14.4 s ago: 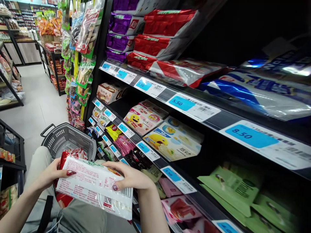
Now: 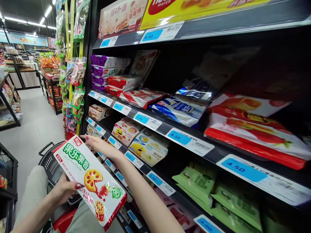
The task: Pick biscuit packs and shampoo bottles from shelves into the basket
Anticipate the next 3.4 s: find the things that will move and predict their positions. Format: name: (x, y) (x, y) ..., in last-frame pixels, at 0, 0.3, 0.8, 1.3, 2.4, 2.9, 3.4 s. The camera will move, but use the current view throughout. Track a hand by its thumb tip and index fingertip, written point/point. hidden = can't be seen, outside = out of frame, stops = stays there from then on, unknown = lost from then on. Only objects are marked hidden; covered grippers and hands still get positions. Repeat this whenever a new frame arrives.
red and white strawberry biscuit pack: (89, 179) (80, 167) (85, 168) (89, 172) (86, 178) (86, 171) (88, 168)
left hand: (81, 183)/(83, 161) (76, 176)/(76, 158) (59, 160)/(59, 144) (66, 158)/(65, 154) (86, 136)/(88, 139) (83, 138)/(85, 148) unknown
right hand: (84, 137)/(80, 139) (109, 165)/(103, 154) (109, 167)/(104, 169) (123, 183)/(110, 164) (69, 200)/(90, 191) (78, 191)/(92, 181) (88, 183)/(97, 173)

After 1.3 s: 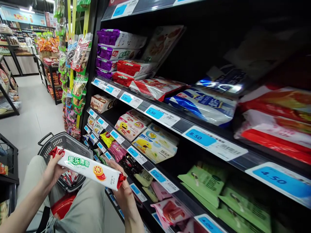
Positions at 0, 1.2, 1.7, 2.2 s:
red and white strawberry biscuit pack: (88, 168) (86, 176) (86, 168) (88, 166)
left hand: (65, 153)/(64, 148) (87, 130)/(89, 133) (83, 131)/(85, 142) unknown
right hand: (126, 183)/(111, 160) (67, 198)/(90, 189) (77, 191)/(92, 181) (88, 183)/(98, 172)

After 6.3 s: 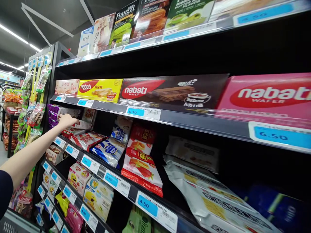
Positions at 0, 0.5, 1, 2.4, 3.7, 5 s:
red and white strawberry biscuit pack: hidden (36, 200) outside outside outside outside

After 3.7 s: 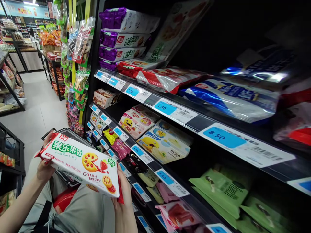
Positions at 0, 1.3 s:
red and white strawberry biscuit pack: (81, 163) (75, 159)
left hand: (50, 155)/(51, 139) (70, 121)/(67, 120)
right hand: (113, 165)/(110, 160) (85, 182)/(80, 175)

